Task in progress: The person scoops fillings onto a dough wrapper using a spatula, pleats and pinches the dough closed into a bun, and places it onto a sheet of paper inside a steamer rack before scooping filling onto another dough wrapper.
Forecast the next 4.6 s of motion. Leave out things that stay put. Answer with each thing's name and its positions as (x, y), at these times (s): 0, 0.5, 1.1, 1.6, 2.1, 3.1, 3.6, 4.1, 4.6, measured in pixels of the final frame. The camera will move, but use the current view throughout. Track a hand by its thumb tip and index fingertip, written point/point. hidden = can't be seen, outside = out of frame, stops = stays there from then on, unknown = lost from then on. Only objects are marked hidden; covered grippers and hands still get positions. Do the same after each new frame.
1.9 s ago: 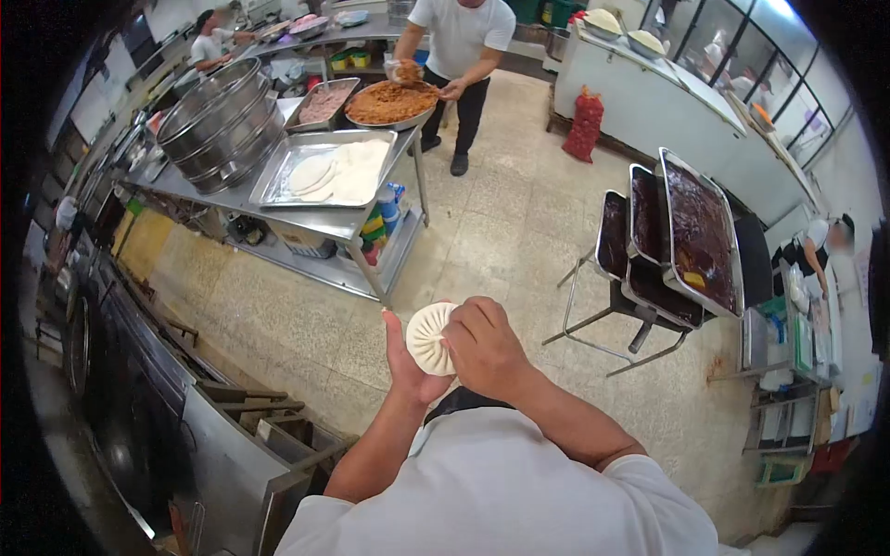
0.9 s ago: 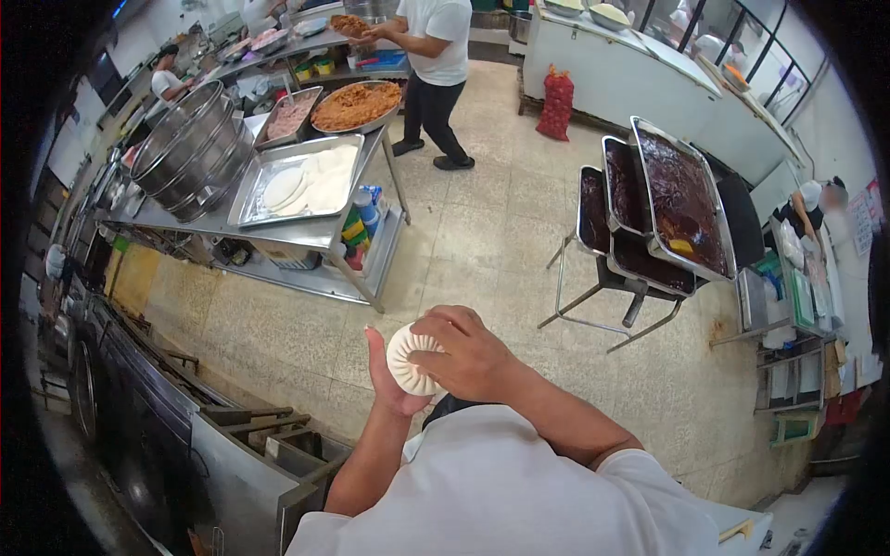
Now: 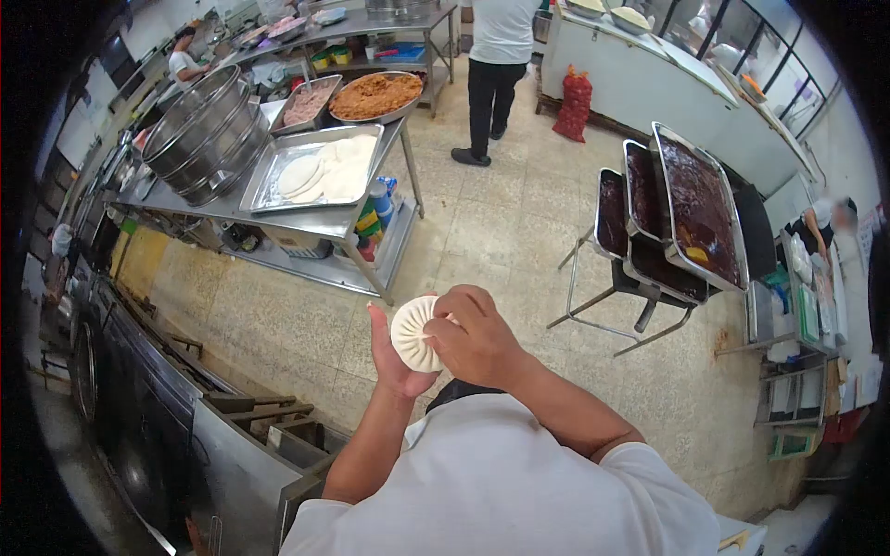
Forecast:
pleated white bun: (419, 334) (421, 225) (450, 90) (415, 98) (402, 65) (431, 25) (407, 19) (355, 24) (303, 41)
left hand: (367, 306)/(435, 293) (374, 207)/(427, 193) (414, 81)/(426, 80) (382, 96)/(406, 97) (393, 60)/(391, 69) (427, 24)/(418, 31) (403, 19)/(396, 26) (346, 24)/(339, 30) (280, 94)/(272, 107)
right hand: (435, 345)/(434, 329) (437, 213)/(431, 195) (482, 69)/(447, 74) (416, 99)/(412, 85) (415, 44)/(394, 63) (436, 12)/(417, 27) (410, 7)/(396, 22) (354, 14)/(344, 30) (299, 32)/(293, 49)

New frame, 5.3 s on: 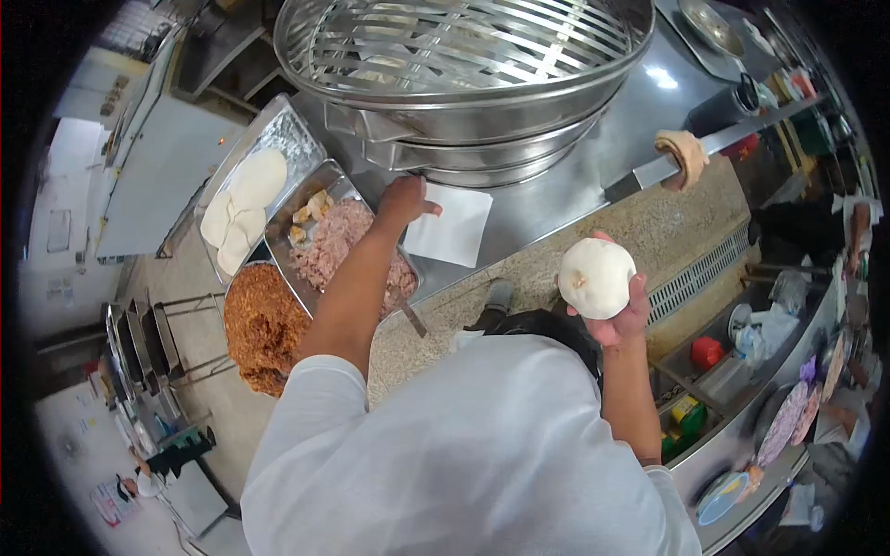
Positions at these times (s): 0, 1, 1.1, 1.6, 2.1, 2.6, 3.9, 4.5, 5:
pleated white bun: (597, 278) (677, 232) (671, 229) (617, 222) (633, 80) outside outside stops
square white paper sheet: (449, 224) (455, 219) (459, 219) (575, 220) (561, 104) (486, 0) (464, 10) stops
left hand: (438, 217)/(417, 192) (429, 211)/(409, 200) (434, 206)/(411, 195) (571, 219)/(518, 193) (466, 56)/(484, 13) outside outside (251, 431)/(269, 386) (252, 453)/(263, 424)
right hand: (647, 275)/(596, 236) (715, 215)/(661, 198) (711, 214)/(654, 194) (622, 263)/(611, 182) (626, 143)/(610, 8) outside outside (354, 386)/(330, 404) (239, 227)/(241, 213)

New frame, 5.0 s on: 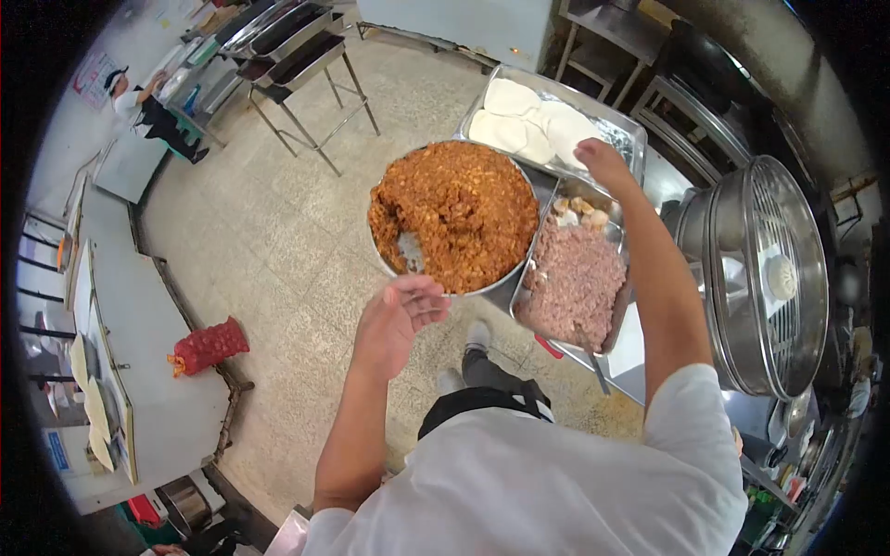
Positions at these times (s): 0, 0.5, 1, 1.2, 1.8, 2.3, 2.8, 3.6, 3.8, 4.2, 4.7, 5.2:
round flat dough wrapper: (573, 139) (573, 146) (575, 142) (571, 118) (615, 298) (687, 450) (751, 490) (749, 487) (740, 486) stops
left hand: (381, 288)/(425, 283) (420, 219)/(445, 225) (506, 149)/(520, 167) (521, 109)/(542, 135) (565, 244)/(636, 249) (692, 440)/(716, 439) (766, 470)/(767, 471) (770, 474)/(769, 475) (764, 472)/(763, 469) (759, 473)/(760, 475) stops
right hand: (573, 154)/(576, 148) (580, 120)/(593, 121) (583, 131)/(589, 119) (571, 128)/(568, 115) (676, 357)/(674, 338) (699, 486)/(696, 464) (763, 515)/(763, 494) (765, 500)/(759, 483) (763, 493)/(756, 478) (762, 489)/(755, 475) (761, 486)/(755, 470) (768, 492)/(760, 479)

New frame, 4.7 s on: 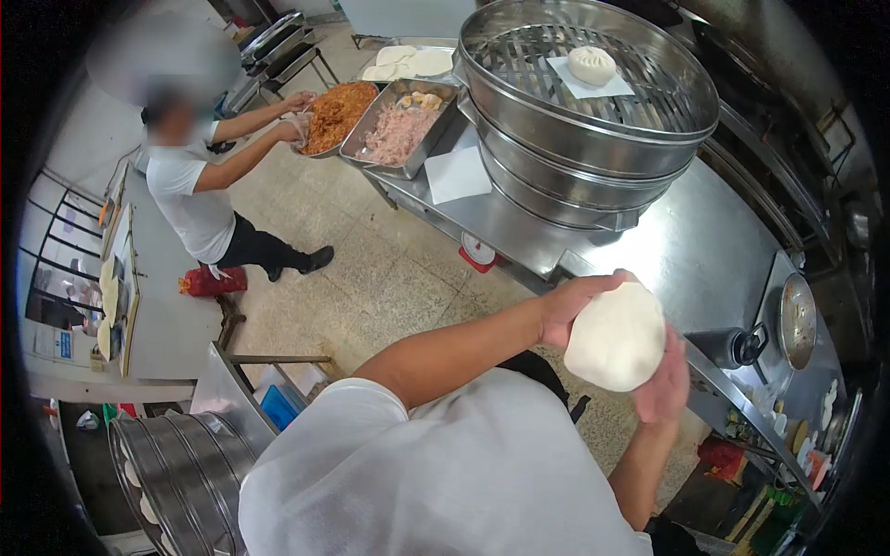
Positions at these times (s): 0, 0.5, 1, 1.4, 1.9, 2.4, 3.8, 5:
round flat dough wrapper: (616, 336) (621, 328) (622, 343) (628, 344) (627, 327) (571, 317) (259, 188) (283, 171)
metal spatula: (375, 165) (375, 165) (375, 165) (375, 165) (375, 165) (375, 165) (422, 153) (348, 151)
left hand: (619, 267)/(651, 296) (600, 250)/(645, 275) (603, 267)/(644, 295) (629, 279)/(659, 307) (595, 254)/(639, 286) (541, 243)/(588, 272) (222, 194)/(256, 173) (266, 164)/(289, 157)
right hand: (690, 343)/(666, 313) (703, 348)/(671, 315) (692, 354)/(662, 325) (695, 360)/(664, 332) (696, 342)/(663, 313) (636, 308)/(607, 286) (401, 130)/(405, 132) (319, 137)/(324, 138)

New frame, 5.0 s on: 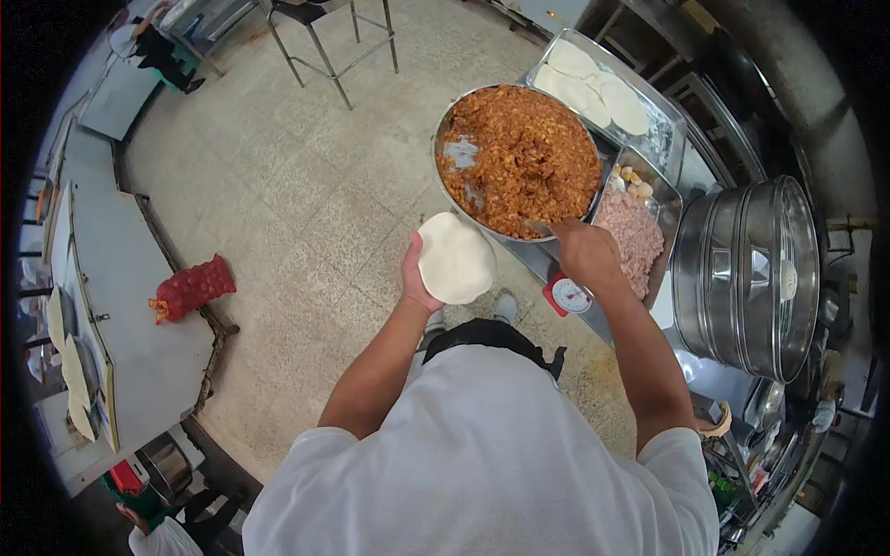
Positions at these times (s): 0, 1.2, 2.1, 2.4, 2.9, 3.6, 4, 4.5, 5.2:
round flat dough wrapper: (456, 257) (459, 262) (424, 268) (435, 259) (437, 248) (437, 231) (456, 225) (441, 246) (451, 245)
metal spatula: (542, 228) (523, 231) (519, 222) (518, 228) (513, 231) (486, 235) (498, 244) (489, 249) (494, 251)
portion of orange filling: hidden (489, 219) (415, 270) (432, 255) (437, 244) (438, 222) (459, 217) (433, 236) (448, 254)
left hand: (412, 232)/(455, 222) (418, 245)/(451, 228) (386, 265)/(409, 239) (408, 249)/(429, 231) (418, 239)/(435, 220) (400, 226)/(429, 201) (437, 213)/(452, 192) (381, 237)/(431, 207) (418, 240)/(446, 216)
right hand: (567, 244)/(563, 238) (560, 255)/(545, 240) (553, 239)/(545, 232) (547, 236)/(537, 229) (554, 248)/(541, 235) (544, 277)/(535, 260) (550, 284)/(539, 267) (559, 288)/(545, 270) (552, 287)/(541, 270)

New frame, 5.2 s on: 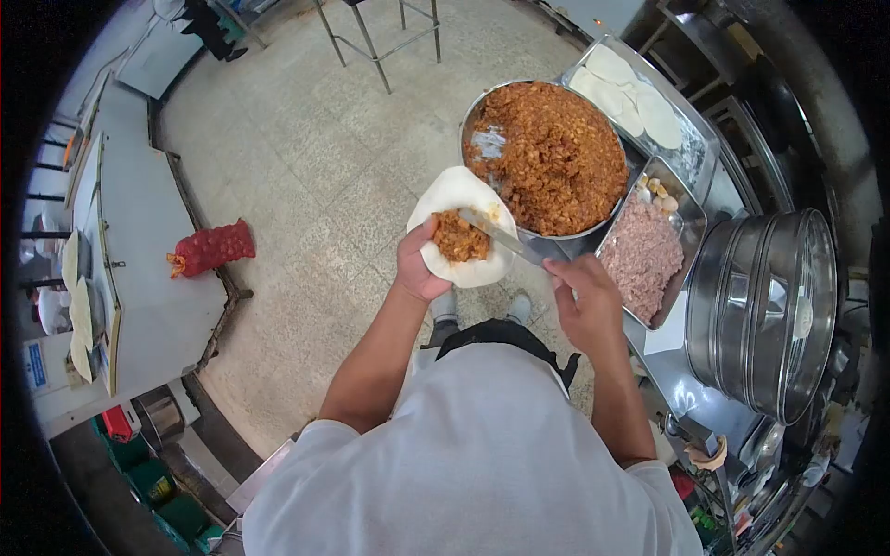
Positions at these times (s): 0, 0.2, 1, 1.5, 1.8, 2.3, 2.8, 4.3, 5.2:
round flat dough wrapper: (463, 228) (462, 240) (453, 252) (458, 225) (454, 221) (432, 208) (475, 208) (485, 229) (463, 166)
metal spatula: (503, 238) (487, 254) (553, 237) (525, 221) (499, 224) (499, 224) (522, 242) (612, 186) (580, 164)
portion of orange filling: (459, 236) (456, 245) (446, 258) (462, 225) (458, 218) (430, 204) (475, 208) (482, 230) (457, 167)
left hand: (430, 218)/(463, 199) (425, 223)/(461, 209) (417, 243)/(447, 229) (440, 216)/(458, 202) (438, 214)/(452, 197) (395, 198)/(428, 181) (445, 209)/(479, 184) (418, 214)/(471, 188) (404, 130)/(467, 132)
right hand: (559, 282)/(549, 264) (554, 284)/(541, 269) (583, 258)/(578, 248) (556, 241)/(547, 226) (532, 258)/(525, 242) (553, 269)/(543, 249) (553, 297)/(550, 273) (642, 218)/(639, 204) (598, 191)/(599, 184)

